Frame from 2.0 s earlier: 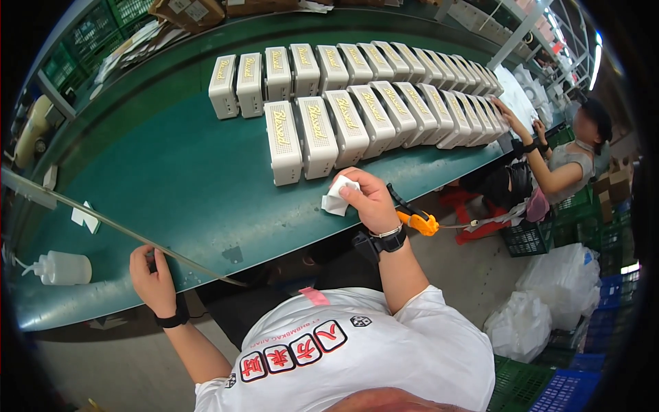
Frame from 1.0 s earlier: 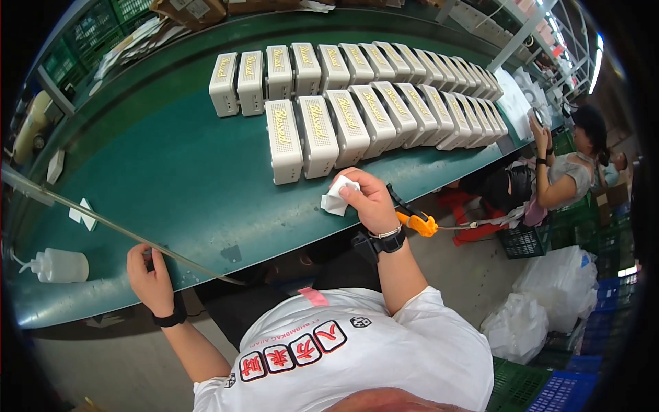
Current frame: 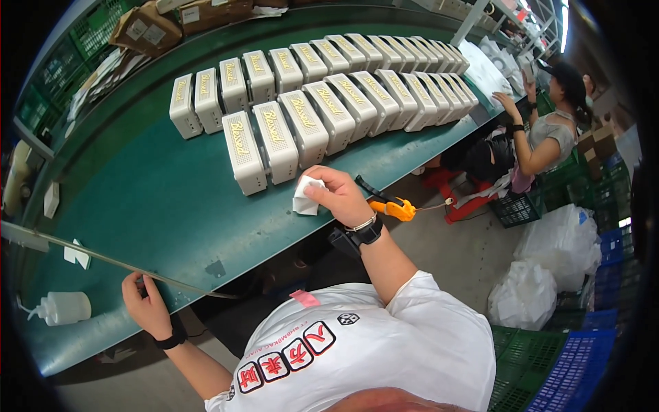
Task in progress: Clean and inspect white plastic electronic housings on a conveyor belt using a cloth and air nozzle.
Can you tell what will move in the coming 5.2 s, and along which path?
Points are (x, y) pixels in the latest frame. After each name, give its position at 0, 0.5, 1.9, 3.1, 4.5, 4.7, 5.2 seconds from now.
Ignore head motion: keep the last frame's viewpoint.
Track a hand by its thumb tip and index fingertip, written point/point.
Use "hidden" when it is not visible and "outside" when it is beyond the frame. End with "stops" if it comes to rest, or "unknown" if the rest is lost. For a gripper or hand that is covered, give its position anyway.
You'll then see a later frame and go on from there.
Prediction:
white wiping cloth: (307, 195) (309, 195) hidden (310, 198) (338, 250) (373, 255) (387, 223)
white housing with black disc: (51, 200) (51, 200) (51, 200) (51, 200) (55, 274) (80, 351) (127, 389)
left hand: (144, 277)/(139, 274) (144, 277)/(140, 274) (145, 275)/(142, 275) (104, 182)/(93, 180) (81, 286)/(92, 244) (115, 343)/(114, 294) (164, 379)/(147, 314)

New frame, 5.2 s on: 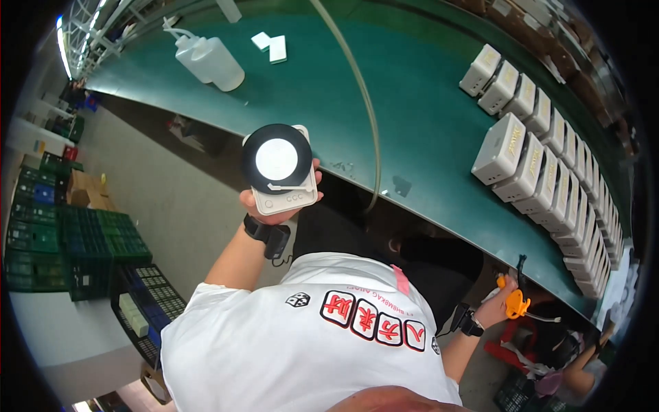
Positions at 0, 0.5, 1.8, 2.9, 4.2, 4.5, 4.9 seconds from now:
white wiping cloth: (491, 296) hidden hidden hidden (444, 287) (406, 263) (408, 258)
white housing with black disc: (279, 168) (267, 192) (273, 217) (246, 222) (339, 239) (355, 254) (362, 241)
orange air blow gun: (515, 302) (404, 271) (355, 236) (354, 262) (514, 282) stops
left hand: (246, 198)/(298, 144) (234, 201)/(281, 167) (261, 236)/(266, 194) (214, 217)/(243, 203) (304, 283)/(349, 215) (306, 289)/(371, 237) (319, 285)/(360, 222)
right hand: (507, 279)/(512, 276) (409, 277)/(417, 263) (366, 251)/(378, 240) (372, 273)/(375, 261) (430, 277)/(433, 266) (380, 275)/(381, 230) (380, 277)/(384, 227)

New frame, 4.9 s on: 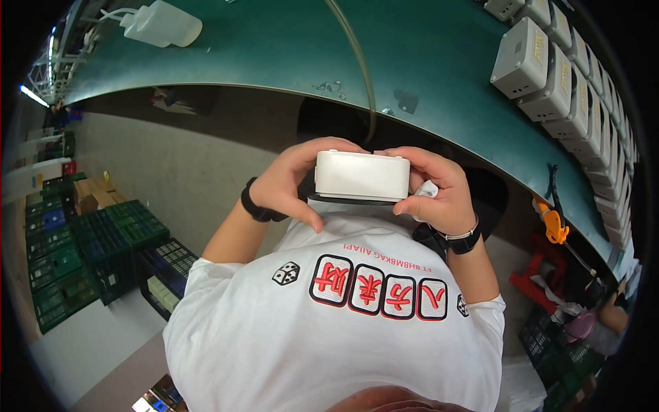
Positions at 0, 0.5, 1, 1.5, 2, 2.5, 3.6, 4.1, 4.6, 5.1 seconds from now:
white wiping cloth: (426, 193) (431, 178) (373, 167) (384, 158) hidden hidden (370, 166) (348, 117) (330, 165) (284, 198)
white housing with black disc: (360, 177) (335, 175) (340, 195) (338, 198) (321, 209) (341, 192) (284, 175) (303, 184) (283, 184) (273, 165)
left hand: (318, 237)/(360, 151) (338, 207)/(330, 151) (341, 216)/(341, 171) (342, 220)/(340, 172) (347, 213)/(346, 175) (354, 205)/(350, 169) (247, 134)/(301, 127) (259, 137)/(312, 132) (238, 140)/(289, 131) (272, 145)/(289, 136)
right hand: (392, 218)/(391, 154) (429, 148)/(435, 126) (382, 132)/(360, 110) (375, 158)/(337, 120) (323, 162)/(280, 121) (349, 161)/(331, 113) (363, 132)/(359, 117) (354, 123)/(348, 98) (351, 171)/(326, 149) (313, 204)/(282, 203)

